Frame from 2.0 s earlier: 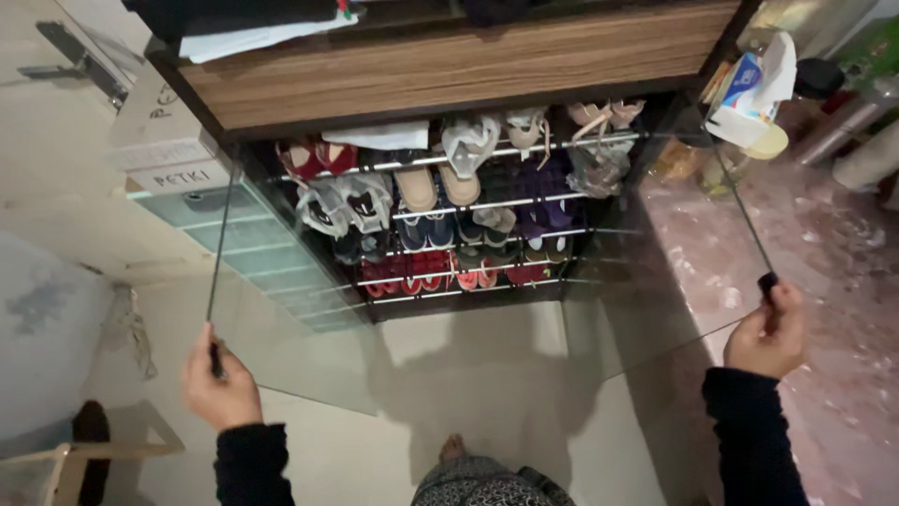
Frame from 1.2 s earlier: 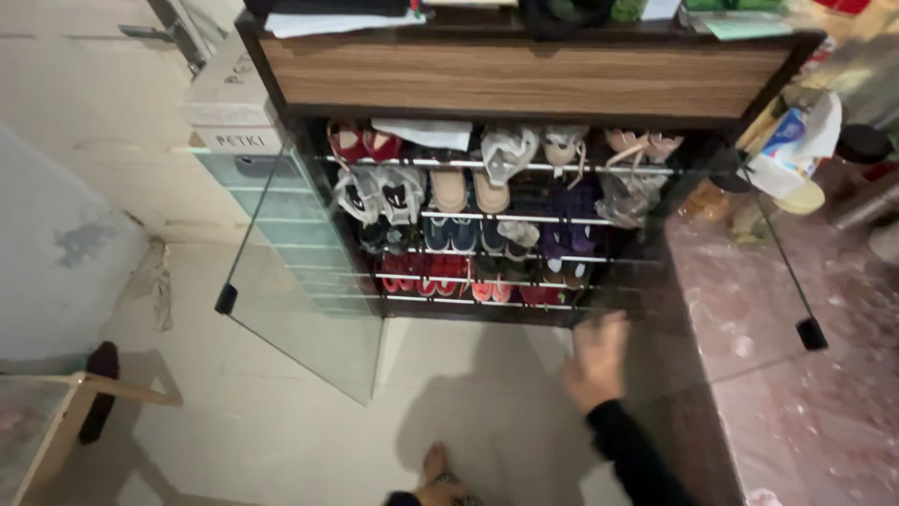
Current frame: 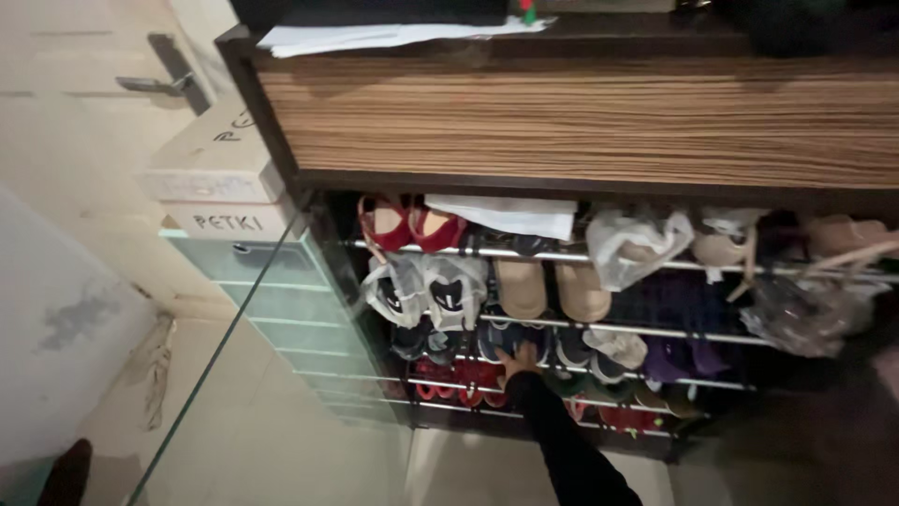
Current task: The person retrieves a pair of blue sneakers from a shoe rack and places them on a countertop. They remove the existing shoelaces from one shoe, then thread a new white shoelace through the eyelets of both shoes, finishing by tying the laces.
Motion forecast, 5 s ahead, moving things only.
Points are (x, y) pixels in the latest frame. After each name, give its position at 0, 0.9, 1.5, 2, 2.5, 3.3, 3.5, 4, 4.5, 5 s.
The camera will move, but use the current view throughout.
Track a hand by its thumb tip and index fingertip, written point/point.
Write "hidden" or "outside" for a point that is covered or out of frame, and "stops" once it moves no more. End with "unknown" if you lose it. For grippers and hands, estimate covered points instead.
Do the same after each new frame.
blue sneaker: (494, 342) (529, 349) (638, 354) (761, 379) (771, 369) (866, 392) (866, 392) (866, 392) (885, 407) (879, 405)
blue sneaker: (530, 342) (577, 363) (698, 374) (819, 414) (881, 403) outside stops
white shoelace: hidden (541, 348) (629, 368) (711, 389) (706, 377) (715, 399) (724, 409) (737, 415) (746, 419) (757, 414)
left hand: (519, 489)/(525, 472) (529, 419)/(527, 394) (594, 425)/(589, 373) (668, 428)/(675, 374) (660, 400)/(679, 360) (687, 399)/(691, 390) (692, 382)/(692, 375) (688, 378)/(673, 359) (728, 437)/(732, 440) (724, 408)/(734, 424)
right hand: (497, 376)/(490, 340) (523, 423)/(538, 401) (583, 475)/(599, 455) (645, 476)/(666, 458) (649, 437)/(669, 424) (712, 455)/(732, 446) (723, 457)/(744, 445) (742, 463)/(761, 447) (762, 445)/(764, 452) (767, 444)/(762, 444)

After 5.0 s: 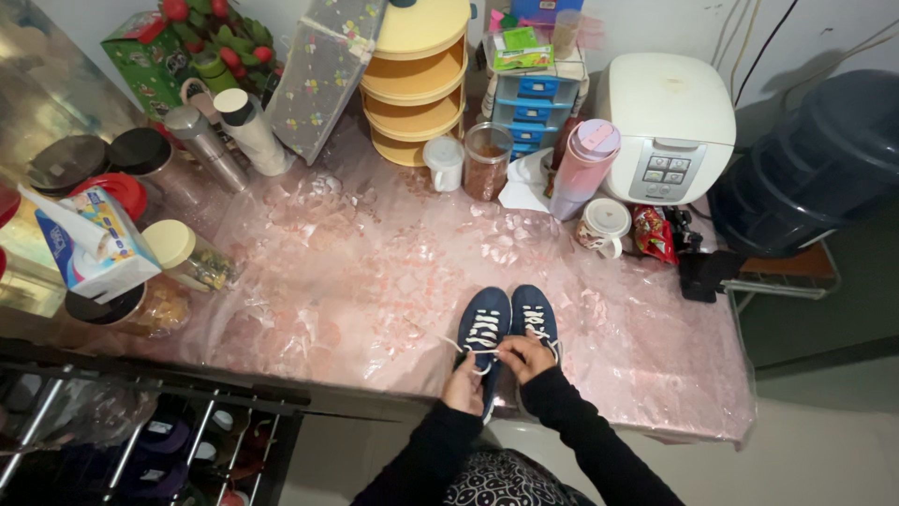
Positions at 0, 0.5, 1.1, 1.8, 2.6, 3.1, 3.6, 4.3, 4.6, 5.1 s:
blue sneaker: (482, 342) (507, 314) (504, 319) (508, 325) (658, 368) (591, 416) (576, 350) (562, 342) (535, 355) (563, 335)
white shoelace: (482, 342) (499, 314) (504, 320) (514, 325) (543, 320) (532, 329) (497, 298) (510, 306) (520, 327) (513, 308)
left hand: (472, 346)/(487, 345) (460, 337)/(494, 323) (477, 349)/(497, 356) (491, 365)/(511, 357) (499, 354)/(535, 336) (498, 350)/(516, 368) (449, 324)/(481, 304) (473, 336)/(496, 338) (509, 358)/(513, 372) (491, 340)/(509, 353)
right hand: (504, 353)/(503, 355) (521, 363)/(531, 339) (518, 364)/(521, 364) (509, 365)/(513, 359) (565, 385)/(572, 363) (528, 366)/(527, 362) (553, 375)/(553, 373) (506, 366)/(510, 358) (530, 325)/(528, 331) (514, 372)/(516, 343)

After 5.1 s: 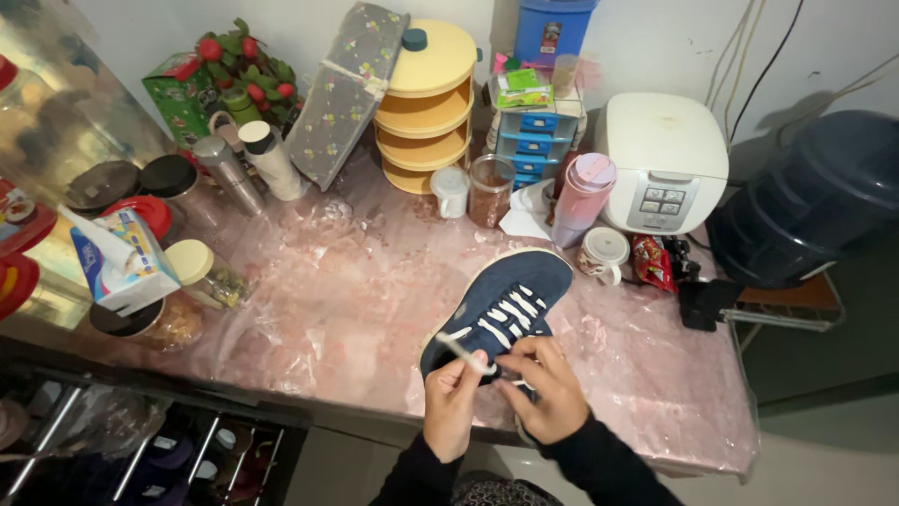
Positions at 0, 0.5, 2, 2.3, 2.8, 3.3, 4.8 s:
blue sneaker: (496, 313) (491, 324) (505, 312) (514, 318) (500, 312) (502, 321) (514, 340)
white shoelace: (500, 326) (508, 341) (496, 330) (505, 333) (495, 328) (504, 337) (519, 352)
left hand: (479, 357)/(497, 370) (496, 377)/(492, 394) (481, 370)/(500, 354) (495, 382)/(509, 360) (492, 379)/(502, 355) (498, 386)/(503, 394) (513, 390)/(514, 407)
right hand: (500, 387)/(501, 358) (511, 383)/(512, 375) (521, 378)/(526, 371) (519, 382)/(525, 377) (524, 388)/(528, 371) (512, 392)/(511, 383) (543, 356)/(538, 354)

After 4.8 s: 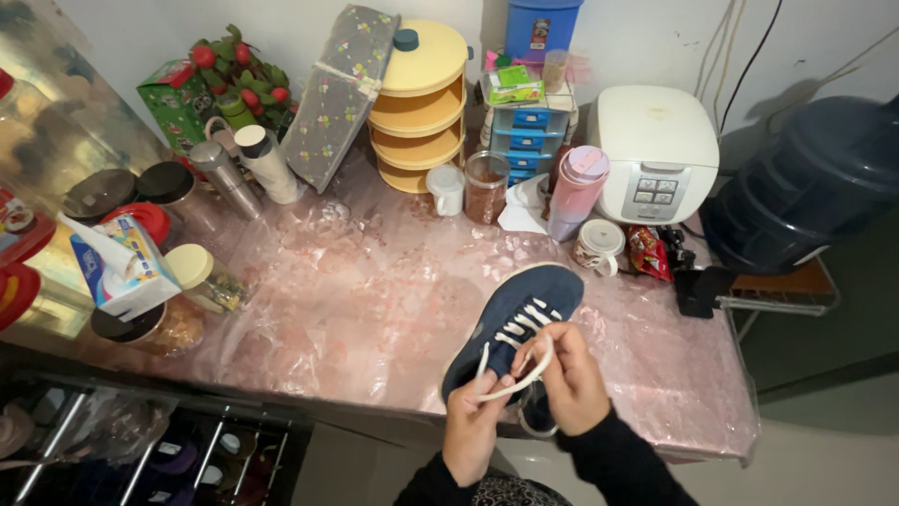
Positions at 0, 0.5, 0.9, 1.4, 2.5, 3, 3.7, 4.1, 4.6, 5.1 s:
blue sneaker: (511, 332) (504, 326) (522, 332) (505, 334) (484, 348) (480, 341) (487, 341) (473, 348) (499, 345) (493, 352)
white shoelace: (515, 343) (490, 341) (509, 348) (518, 355) (516, 383) (522, 361) (507, 368) (526, 348) (530, 367) (540, 373)
left hand: (511, 381)/(512, 398) (466, 350)/(481, 337) (487, 367)/(504, 344) (497, 373)/(509, 363) (498, 386)/(511, 387) (488, 383)/(503, 385) (490, 383)/(503, 381) (477, 370)/(464, 388) (508, 383)/(510, 388) (501, 385)/(509, 383)
right hand: (540, 346)/(535, 344) (545, 461)/(538, 459) (521, 394)/(523, 374) (540, 380)/(543, 380) (523, 383)/(519, 363) (557, 363)/(557, 357) (538, 365)/(532, 360) (604, 322)/(608, 308) (542, 368)/(543, 364) (588, 352)/(582, 345)

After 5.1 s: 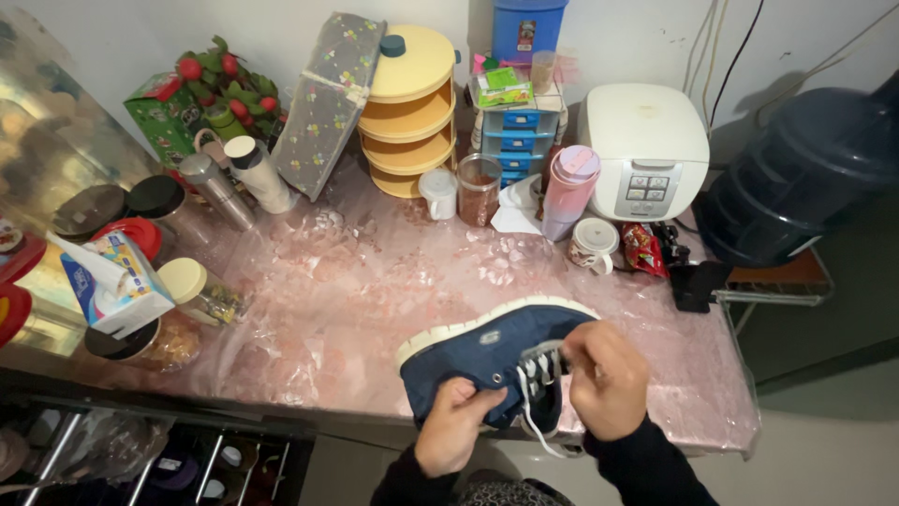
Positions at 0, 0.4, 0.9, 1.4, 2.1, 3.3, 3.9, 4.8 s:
blue sneaker: (487, 357) (481, 333) (482, 334) (472, 334) (475, 340) (468, 327) (484, 340) (485, 335)
white shoelace: (535, 377) (512, 354) (510, 348) (501, 349) (544, 342) (502, 341) (511, 364) (527, 339)
left hand: (497, 390)/(505, 388) (470, 366)/(470, 366) (485, 364)/(472, 382) (471, 362)/(465, 383) (474, 368)/(482, 363) (473, 364)/(475, 388) (494, 382)/(506, 382) (493, 374)/(506, 377)
right hand: (582, 354)/(576, 347) (542, 403)/(536, 395) (523, 367)/(525, 364) (548, 382)/(539, 350) (634, 312)/(621, 293) (546, 395)/(539, 384) (529, 353)/(533, 342) (562, 325)/(568, 318)

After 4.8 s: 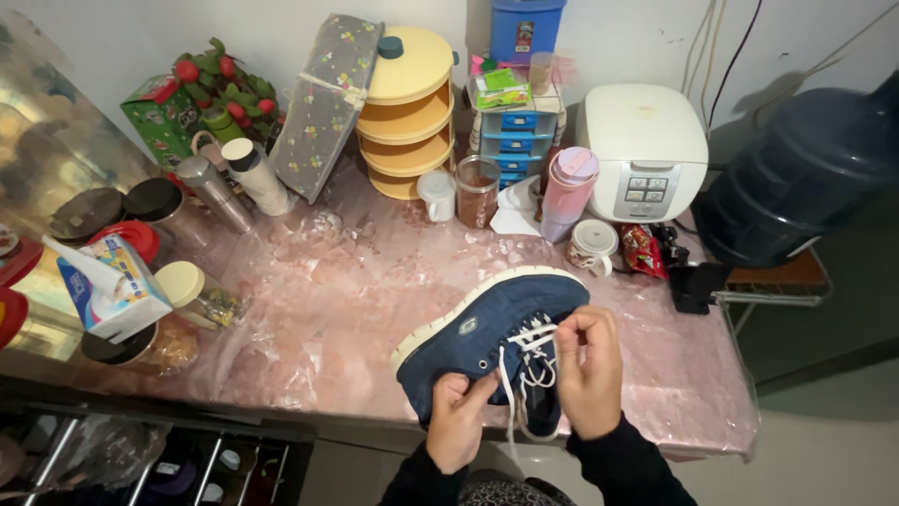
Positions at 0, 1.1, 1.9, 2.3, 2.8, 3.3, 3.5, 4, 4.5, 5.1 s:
blue sneaker: (485, 339) (478, 351) (464, 343) (484, 345) (479, 346) (490, 353) (483, 346) (476, 335) (479, 352) (470, 349)
white shoelace: (527, 344) (526, 345) (519, 352) (521, 352) (510, 352) (512, 362) (510, 355) (500, 342) (516, 364) (516, 358)
left hand: (493, 379)/(506, 381) (490, 388)/(501, 384) (467, 381)/(480, 376) (484, 386)/(491, 392) (482, 388)/(492, 379) (474, 380)/(485, 373) (475, 382)/(484, 389) (462, 368)/(478, 362) (491, 395)/(493, 420) (486, 384)/(488, 414)
right hand: (563, 330)/(569, 322) (593, 321)/(596, 295) (636, 330)/(638, 325) (533, 380)/(531, 362) (514, 374)/(520, 363) (526, 385)/(529, 381) (526, 384)/(527, 372) (518, 390)/(520, 379) (535, 371)/(540, 365) (554, 352)/(555, 346)

